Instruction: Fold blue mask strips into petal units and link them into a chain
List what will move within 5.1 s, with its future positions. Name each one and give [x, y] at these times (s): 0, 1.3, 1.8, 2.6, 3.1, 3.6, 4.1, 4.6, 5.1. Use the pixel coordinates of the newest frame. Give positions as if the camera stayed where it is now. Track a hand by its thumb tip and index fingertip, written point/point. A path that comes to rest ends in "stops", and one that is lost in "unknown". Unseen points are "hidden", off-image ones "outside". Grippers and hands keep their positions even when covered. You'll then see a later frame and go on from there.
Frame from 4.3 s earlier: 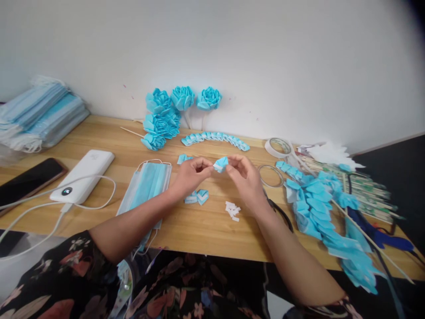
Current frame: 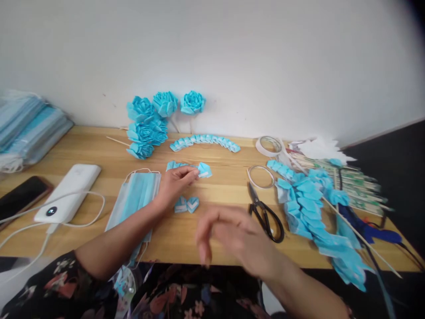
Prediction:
folded blue petal: [205, 170] [206, 175] [207, 176] [207, 176] [207, 175] [207, 177] [207, 176] [203, 171] [212, 183]
white tape backing strip: hidden hidden hidden hidden hidden hidden hidden [215, 183] [241, 248]
left hand: [199, 171]/[198, 179] [205, 180]/[203, 186] [204, 181]/[202, 187] [205, 180]/[202, 186] [206, 180]/[203, 186] [206, 181]/[203, 186] [206, 181]/[203, 186] [200, 172]/[197, 180] [209, 183]/[203, 190]
right hand: [209, 203]/[198, 216] [210, 184]/[209, 187] [209, 187]/[208, 191] [210, 187]/[208, 192] [210, 186]/[209, 191] [211, 185]/[210, 192] [211, 185]/[209, 191] [221, 189]/[219, 194] [230, 193]/[224, 188]

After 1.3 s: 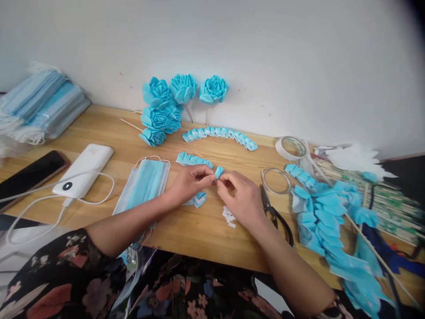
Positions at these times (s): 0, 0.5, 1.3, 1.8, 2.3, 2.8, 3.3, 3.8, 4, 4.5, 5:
folded blue petal: [218, 172] [219, 173] [219, 173] [219, 172] [219, 174] [219, 173] [216, 167] [224, 181] [225, 187] [229, 183] [226, 163]
white tape backing strip: hidden hidden hidden hidden hidden hidden [226, 181] [245, 250] stops
left hand: [217, 177]/[213, 183] [215, 178]/[213, 183] [217, 177]/[212, 182] [219, 177]/[213, 183] [218, 178]/[214, 183] [218, 178]/[214, 183] [213, 168]/[208, 176] [221, 181]/[213, 187] [220, 187]/[214, 191] [215, 176]/[210, 183] [201, 171]/[204, 172]
right hand: [221, 182]/[219, 185] [220, 185]/[219, 188] [221, 185]/[218, 190] [221, 183]/[219, 189] [223, 183]/[220, 190] [222, 183]/[220, 189] [233, 189]/[230, 193] [243, 195]/[236, 188] [238, 182]/[231, 183] [233, 172]/[234, 177] [229, 155]/[236, 163]

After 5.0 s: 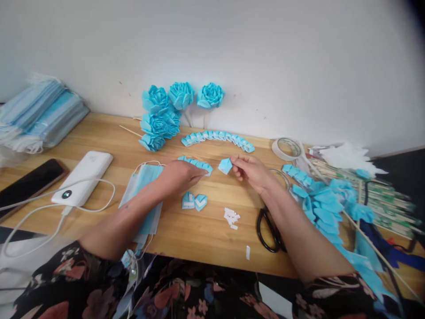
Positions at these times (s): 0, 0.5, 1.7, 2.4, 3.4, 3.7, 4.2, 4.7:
folded blue petal: [225, 166] [219, 168] [213, 169] [212, 169] [212, 171] stops
left hand: [201, 175]/[204, 176] [201, 178]/[201, 180] [203, 180]/[202, 182] [202, 181]/[203, 180] [201, 182]/[203, 181] [200, 180]/[202, 178] [200, 180]/[202, 181] [185, 153]/[183, 160]
right hand: [228, 158]/[235, 166] [220, 161]/[227, 169] [214, 162]/[220, 170] [215, 164]/[219, 170] [219, 165]/[209, 169] [219, 164]/[209, 169] [222, 165]/[211, 167] [209, 163]/[209, 166]

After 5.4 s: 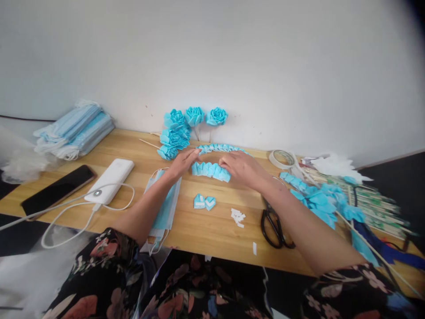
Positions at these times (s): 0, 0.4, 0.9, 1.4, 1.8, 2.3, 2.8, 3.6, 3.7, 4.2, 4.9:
folded blue petal: [226, 176] [231, 173] [230, 169] [232, 171] [229, 160] [244, 150] [235, 159] [227, 171] [229, 171] [229, 167] [224, 171]
short chain of blue petals: [211, 170] [214, 166] [213, 164] [216, 165] [217, 157] [226, 154] [227, 162] [218, 171] [218, 171] [216, 168] [211, 168]
left hand: [199, 150]/[203, 152] [202, 156]/[207, 149] [202, 158]/[207, 150] [206, 161]/[209, 153] [201, 156]/[203, 156] [205, 161]/[211, 159] [205, 157]/[207, 158] [211, 167]/[211, 171] [210, 167]/[210, 170] [206, 163]/[206, 166] [214, 180]/[221, 179]
right hand: [221, 164]/[221, 168] [228, 160]/[226, 165] [229, 157]/[224, 160] [230, 166]/[228, 167] [234, 161]/[230, 162] [248, 164]/[237, 163] [244, 161]/[240, 160] [231, 168]/[229, 163] [231, 168]/[229, 161] [236, 166]/[230, 160] [228, 171]/[226, 164]

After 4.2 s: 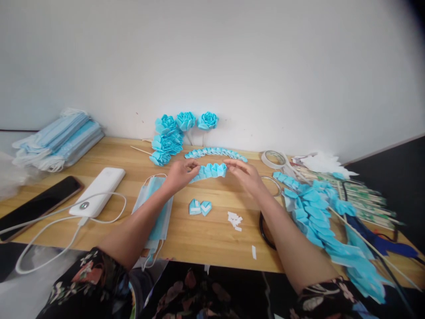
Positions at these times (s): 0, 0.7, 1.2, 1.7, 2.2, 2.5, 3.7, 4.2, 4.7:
folded blue petal: [222, 169] [218, 174] stops
left hand: [199, 167]/[199, 170] [209, 183]/[216, 183] [206, 181]/[213, 180] [208, 186]/[214, 185] [210, 187]/[213, 187] [208, 181]/[215, 179] [204, 189]/[204, 193] [209, 195]/[208, 199] [205, 182]/[211, 175]
right hand: [229, 168]/[223, 162] [221, 174]/[219, 167] [224, 174]/[219, 167] [222, 176]/[218, 168] [223, 174]/[220, 167] [224, 171]/[220, 168] [192, 166]/[186, 168] [189, 156]/[186, 160] [226, 163]/[217, 160]

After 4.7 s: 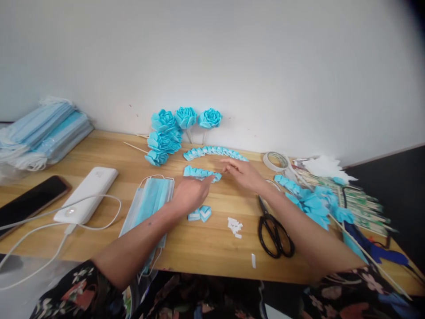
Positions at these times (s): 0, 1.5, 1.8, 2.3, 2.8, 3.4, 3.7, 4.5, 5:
left hand: [204, 186]/[211, 177] [206, 187]/[208, 185] [207, 188]/[213, 183] [208, 188]/[210, 187] [208, 188]/[209, 189] [209, 188]/[208, 189] [210, 187]/[209, 188] [203, 176]/[207, 175] [203, 176]/[206, 175]
right hand: [228, 166]/[218, 162] [218, 174]/[217, 175] [218, 174]/[216, 175] [219, 171]/[218, 173] [217, 174]/[219, 174] [228, 171]/[222, 171] [229, 188]/[218, 184] [227, 196]/[216, 189] [218, 205]/[212, 205]

